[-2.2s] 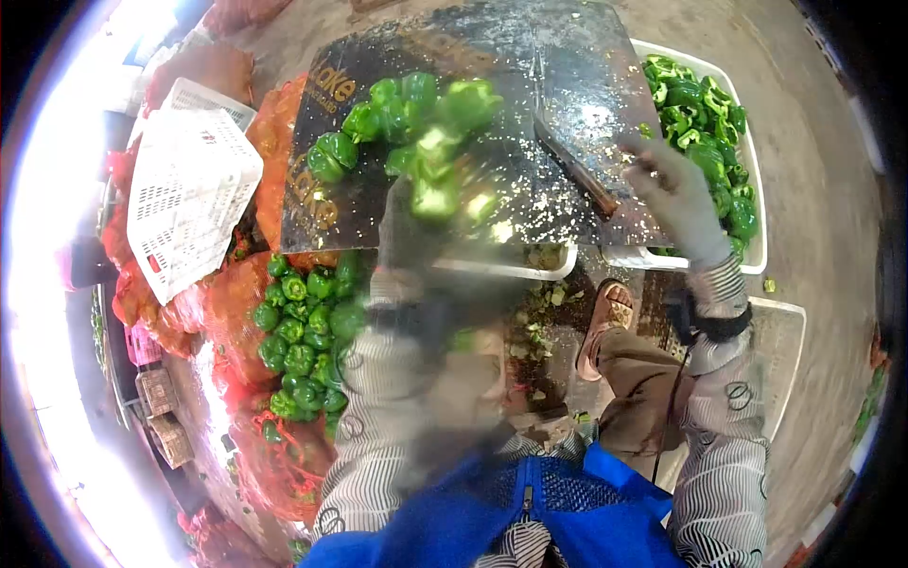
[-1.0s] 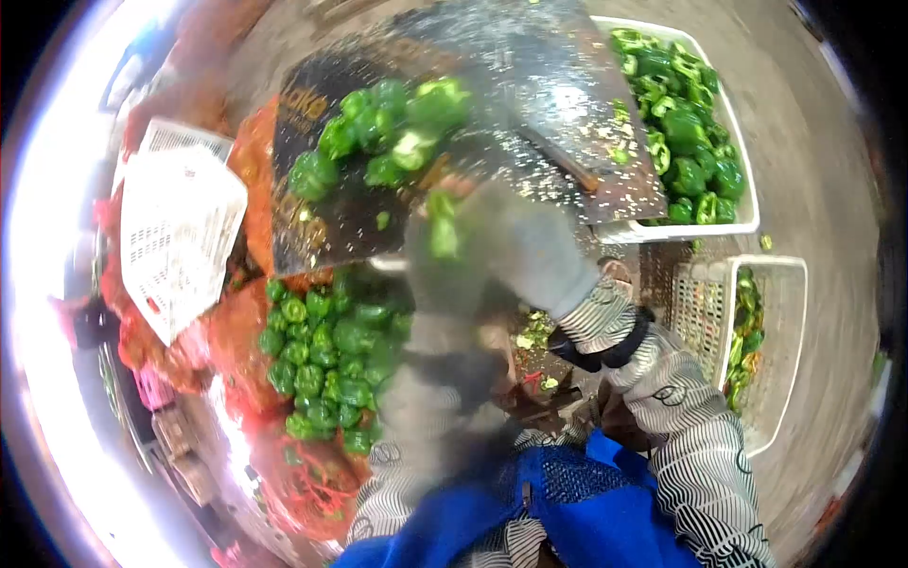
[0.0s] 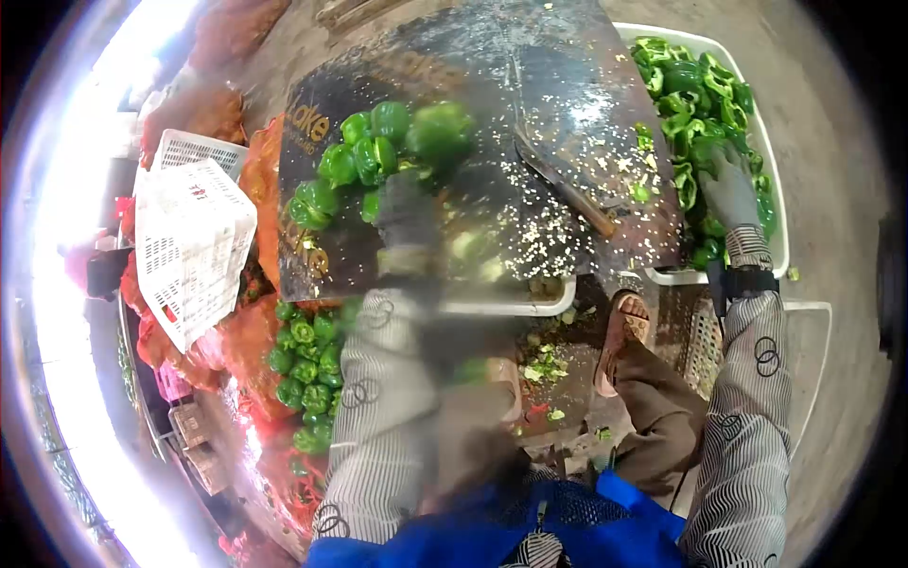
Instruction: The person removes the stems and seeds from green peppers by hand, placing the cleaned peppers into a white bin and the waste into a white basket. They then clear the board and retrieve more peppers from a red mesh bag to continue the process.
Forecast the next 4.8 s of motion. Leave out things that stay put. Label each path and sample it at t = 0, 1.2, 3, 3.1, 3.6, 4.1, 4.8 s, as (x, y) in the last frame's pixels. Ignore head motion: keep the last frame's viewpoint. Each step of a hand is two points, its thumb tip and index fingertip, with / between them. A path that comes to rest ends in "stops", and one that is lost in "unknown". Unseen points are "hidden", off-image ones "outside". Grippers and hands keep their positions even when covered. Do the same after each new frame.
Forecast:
small green pepper half: (372, 207) (372, 207) (483, 282) (483, 282) (455, 274) (452, 265) (775, 143)
left hand: (435, 191)/(408, 165) (515, 287)/(515, 268) (477, 307)/(497, 265) (468, 291)/(497, 261) (409, 278)/(444, 264) (436, 276)/(449, 245) (540, 130)/(527, 92)
right hand: (708, 172)/(715, 138) (509, 295)/(477, 230) (494, 337)/(481, 302) (495, 339)/(478, 302) (480, 305)/(469, 283) (486, 299)/(467, 279) (784, 138)/(777, 120)

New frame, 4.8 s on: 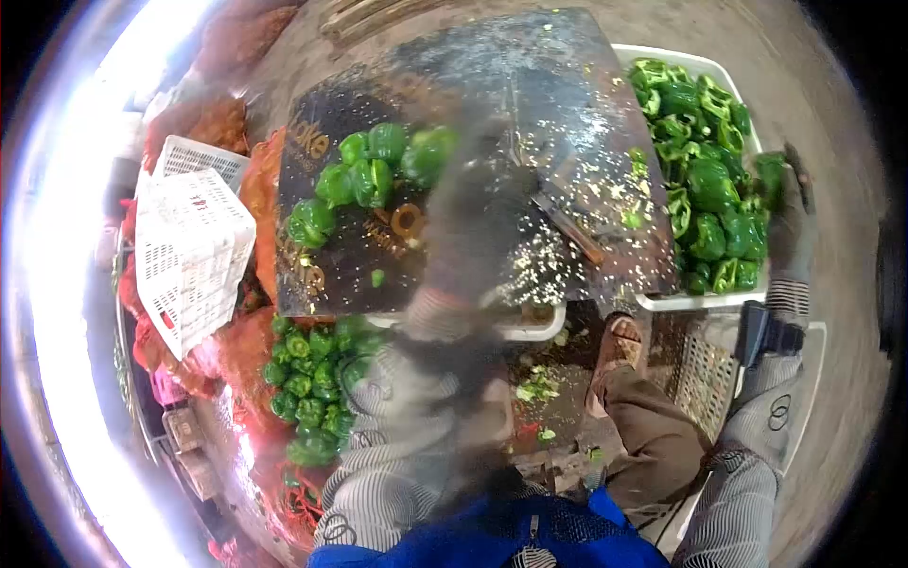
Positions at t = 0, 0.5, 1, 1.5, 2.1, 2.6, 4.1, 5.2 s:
large green bell pepper: (428, 153) (448, 166) (404, 275) (401, 315) (460, 310) (459, 329) (471, 234) (436, 335)
left hand: (525, 172)/(515, 131) (453, 190)/(426, 165) (372, 262)/(405, 232) (353, 350)/(386, 242) (495, 340)/(496, 280) (478, 337)/(469, 279) (463, 247)/(477, 212) (472, 359)/(477, 332)
right hand: (781, 168)/(775, 149) (687, 188)/(679, 153) (442, 263)/(418, 210) (417, 318)/(423, 291) (460, 356)/(455, 319) (446, 352)/(435, 319) (607, 285)/(601, 230) (452, 379)/(433, 345)

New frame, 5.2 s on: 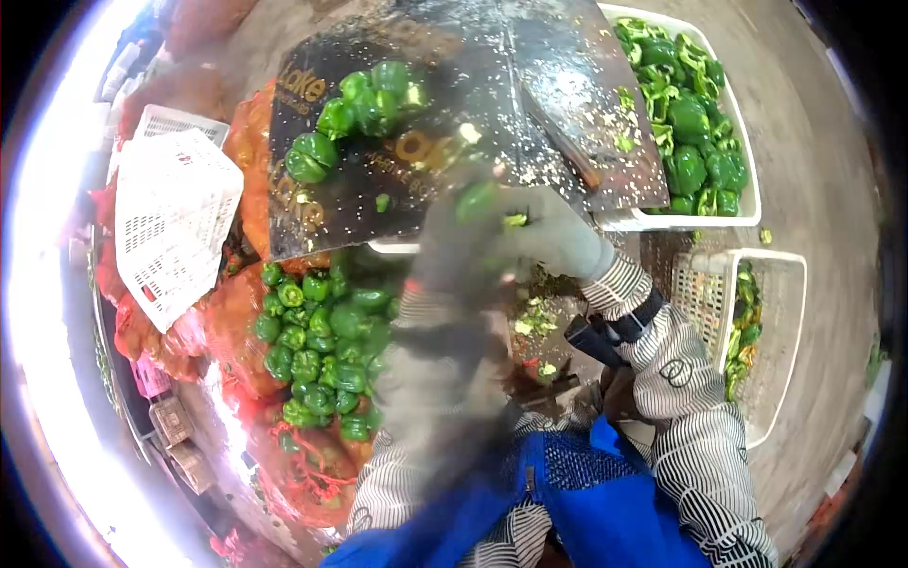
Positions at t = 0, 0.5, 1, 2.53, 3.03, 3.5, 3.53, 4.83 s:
large green bell pepper: (480, 203) (451, 183) (464, 194) (490, 200) (472, 198) (734, 111) (737, 113) hidden
dark green bell pepper: (376, 112) (376, 112) (376, 112) (376, 112) (376, 112) (376, 112) (376, 112) (393, 178)
left hand: (511, 231)/(517, 201) (472, 165)/(455, 148) (416, 160)/(469, 146) (482, 181)/(494, 154) (438, 178)/(469, 138) (433, 153)/(421, 130) (412, 160)/(397, 138) (352, 168)/(379, 137)
right hand: (496, 246)/(476, 214) (497, 204)/(491, 167) (489, 231)/(463, 213) (509, 200)/(510, 177) (539, 196)/(535, 171) (732, 111)/(744, 92) (732, 118)/(744, 100) (512, 148)/(525, 109)

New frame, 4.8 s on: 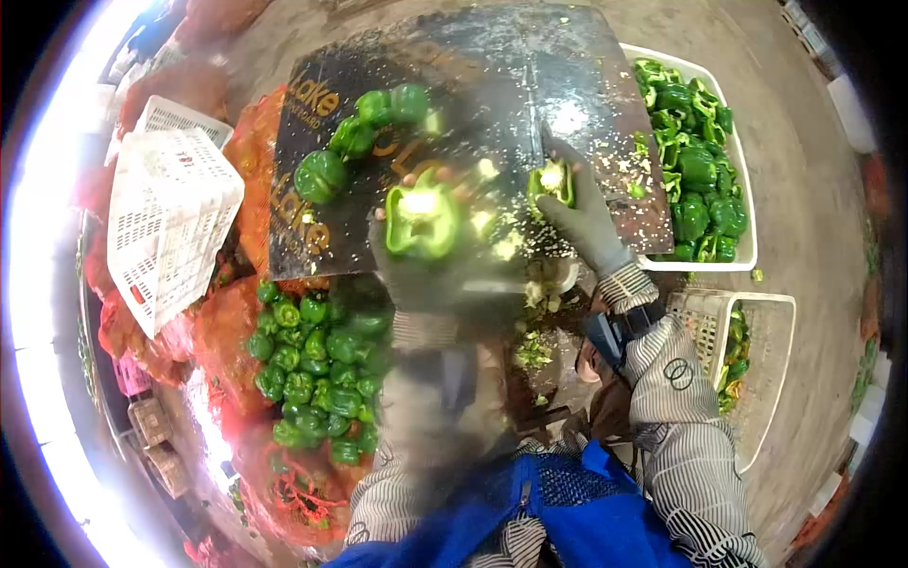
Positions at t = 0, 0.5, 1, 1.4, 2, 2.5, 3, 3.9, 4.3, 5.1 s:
dark green bell pepper: (421, 219) (504, 215) (525, 238) (530, 276) (526, 290) (424, 272) (498, 274) (681, 166) (680, 147) hidden
left hand: (383, 207)/(413, 175) (512, 230)/(470, 161) (552, 246)/(535, 189) (555, 260)/(538, 211) (527, 253)/(530, 223) (378, 244)/(405, 199) (464, 229)/(500, 206) (597, 180)/(588, 145) (557, 184)/(558, 153) (543, 230)/(534, 198)
right hand: (541, 197)/(554, 155) (508, 246)/(501, 215) (523, 279)/(517, 214) (521, 296)/(524, 266) (513, 305)/(498, 265) (522, 273)/(498, 237) (528, 254)/(526, 240) (690, 167)/(694, 154) (687, 142)/(689, 131) (544, 261)/(531, 188)

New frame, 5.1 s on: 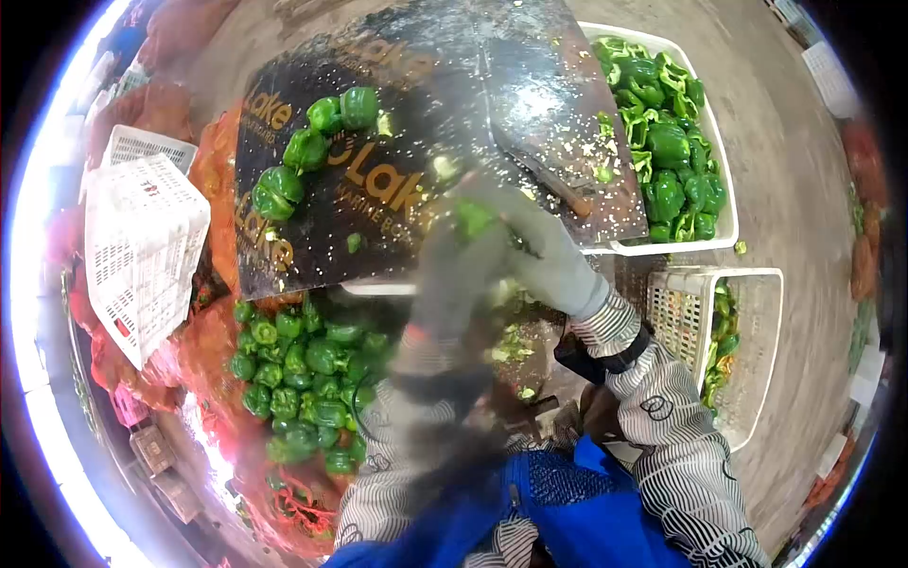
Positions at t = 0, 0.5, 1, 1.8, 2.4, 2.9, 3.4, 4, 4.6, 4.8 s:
green bell pepper: (305, 151) (305, 151) (305, 151) (389, 180) (469, 213) (490, 228) (442, 197) (437, 217) (446, 246) (440, 283)
left hand: (494, 233)/(483, 199) (524, 247)/(513, 223) (529, 255)/(530, 228) (332, 139)/(302, 117) (478, 229)/(460, 182) (473, 247)/(432, 191) (339, 233)/(361, 185) (448, 229)/(404, 188) (431, 307)/(410, 250) (435, 369)/(411, 313)
right hand: (497, 266)/(477, 189) (500, 221)/(493, 189) (527, 192)/(516, 166) (652, 125)/(655, 96) (480, 247)/(465, 176) (469, 278)/(456, 191) (489, 185)/(492, 157) (450, 289)/(427, 242) (453, 346)/(431, 323) (449, 411)/(415, 377)

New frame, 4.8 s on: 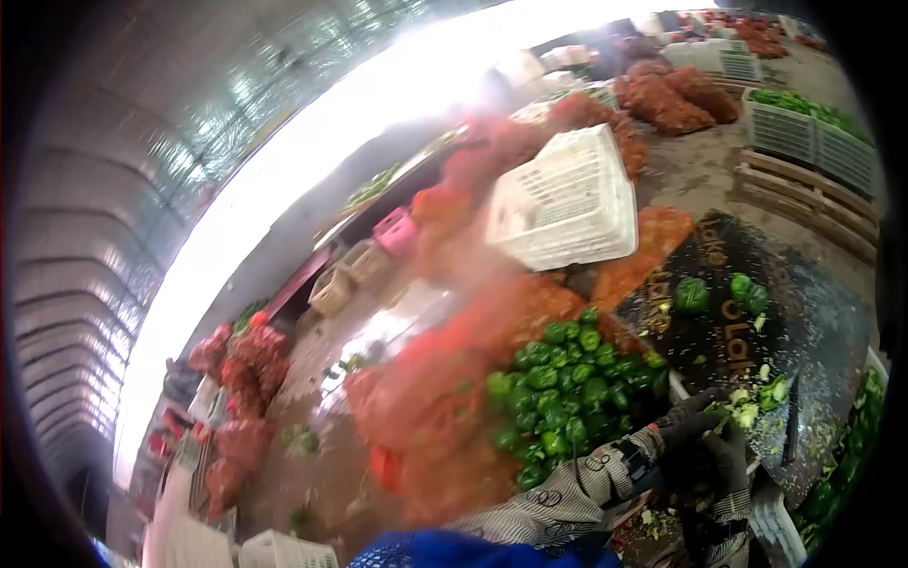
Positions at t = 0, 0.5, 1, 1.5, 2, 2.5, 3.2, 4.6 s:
green bell pepper: (718, 415) (689, 403) (675, 394) (673, 401) (675, 407) (678, 414) (808, 457) hidden
left hand: (719, 414)/(728, 389) (688, 406)/(693, 380) (679, 402)/(682, 379) (673, 408)/(674, 386) (672, 394)/(681, 388) (669, 388)/(686, 389) (787, 436)/(794, 420) (779, 385)/(784, 369)
right hand: (705, 434)/(706, 411) (674, 426)/(678, 415) (737, 432)/(747, 407) (734, 436)/(739, 412) (668, 430)/(670, 402) (703, 431)/(718, 415) (813, 460)/(822, 448) (781, 400)/(776, 401)

